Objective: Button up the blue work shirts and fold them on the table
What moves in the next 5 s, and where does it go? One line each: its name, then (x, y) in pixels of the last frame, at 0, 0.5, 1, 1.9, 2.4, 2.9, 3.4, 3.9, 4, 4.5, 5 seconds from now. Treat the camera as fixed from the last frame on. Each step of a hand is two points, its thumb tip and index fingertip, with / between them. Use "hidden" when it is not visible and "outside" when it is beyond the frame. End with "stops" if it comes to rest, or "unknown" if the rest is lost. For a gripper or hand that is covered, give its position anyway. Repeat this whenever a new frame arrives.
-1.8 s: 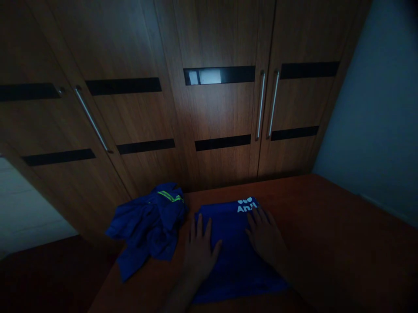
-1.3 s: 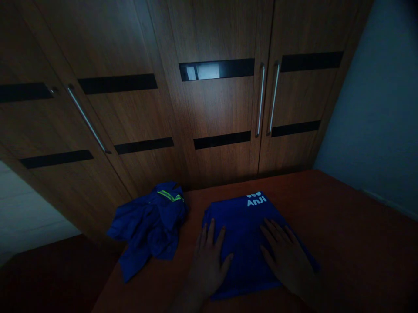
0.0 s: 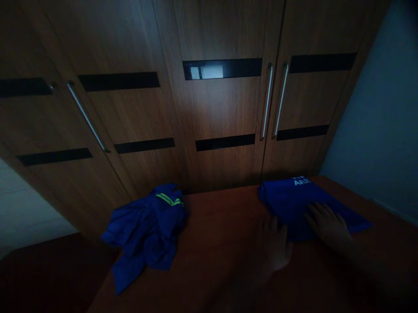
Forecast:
blue work shirt with neon reflective stripes: (147, 232) (147, 232) (158, 228) (215, 256) (207, 262) (207, 264) (212, 261) (213, 257) (213, 256) (211, 269) (213, 264)
left hand: (294, 242)/(287, 226) (188, 222)/(188, 208) (165, 220)/(158, 208) (215, 248)/(211, 226) (195, 229)/(200, 224) (192, 234)/(194, 234) (177, 213)/(180, 217) (183, 228)/(186, 231) (177, 226)/(180, 229) (176, 221)/(177, 224) (180, 230)/(179, 233)
right hand: (307, 217)/(308, 207) (245, 239)/(241, 225) (243, 239)/(240, 226) (237, 210)/(234, 210) (209, 255)/(198, 241) (216, 266)/(205, 254) (238, 203)/(238, 195) (236, 193)/(230, 189) (243, 191)/(235, 185) (260, 235)/(254, 233) (231, 202)/(225, 191)

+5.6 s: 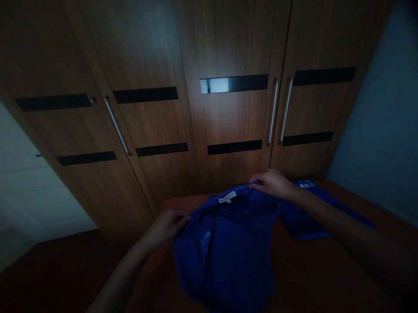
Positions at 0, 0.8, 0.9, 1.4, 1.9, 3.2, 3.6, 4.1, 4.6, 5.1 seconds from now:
blue work shirt with neon reflective stripes: (227, 250) (222, 250) (222, 250) (219, 261) (216, 260) (220, 265) (225, 230) (219, 205) (228, 240) (229, 237)
left hand: (194, 218)/(189, 231) (182, 197)/(183, 203) (180, 197)/(181, 203) (177, 219)/(180, 225) (173, 222)/(177, 228) (182, 232)/(185, 239) (162, 155)/(171, 143) (198, 103)/(189, 59) (211, 218)/(211, 197) (181, 267)/(186, 260)
right hand: (251, 186)/(251, 186) (262, 208)/(263, 214) (260, 204)/(259, 210) (269, 243)/(265, 238) (265, 203)/(260, 202) (272, 220)/(261, 218) (302, 126)/(294, 121) (242, 70)/(237, 60) unknown

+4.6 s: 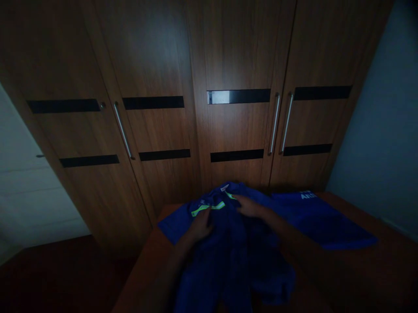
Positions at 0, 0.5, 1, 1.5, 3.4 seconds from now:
blue work shirt with neon reflective stripes: (230, 250) (231, 247) (234, 255) (237, 259) (236, 260)
left hand: (213, 226)/(213, 204) (183, 277)/(187, 270) (190, 266)/(192, 268) (182, 285)/(185, 267) unknown

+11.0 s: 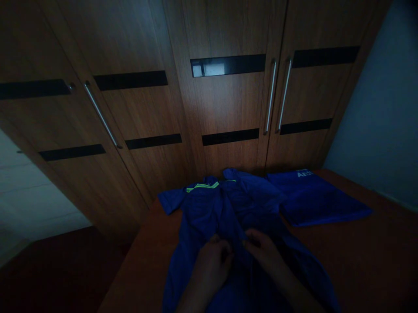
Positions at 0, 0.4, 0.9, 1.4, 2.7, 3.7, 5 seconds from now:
left hand: (226, 254)/(233, 256) (224, 262)/(230, 265) (227, 232)/(232, 236) (233, 233)/(231, 231) (225, 251)/(234, 241) (226, 248)/(235, 246) (233, 241)/(233, 247)
right hand: (243, 241)/(243, 243) (242, 242)/(242, 244) (240, 246)/(237, 244) (237, 248)/(233, 249) (239, 247)/(233, 243) (236, 251)/(233, 243) (239, 242)/(238, 245)

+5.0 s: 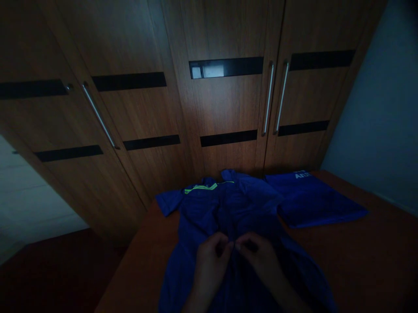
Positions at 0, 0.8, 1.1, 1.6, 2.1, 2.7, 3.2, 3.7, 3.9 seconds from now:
left hand: (231, 243)/(231, 249) (226, 240)/(225, 262) (218, 224)/(221, 224) (216, 229)/(218, 229) (211, 230)/(214, 226) (210, 228)/(216, 228) (218, 213)/(215, 214) (221, 215)/(219, 215) (220, 217)/(222, 216)
right hand: (237, 244)/(236, 247) (238, 234)/(241, 248) (227, 228)/(226, 220) (234, 216)/(232, 216) (233, 213)/(234, 212) (232, 216)/(229, 211) (231, 214)/(225, 210) (225, 224)/(222, 219) (225, 225)/(223, 219)

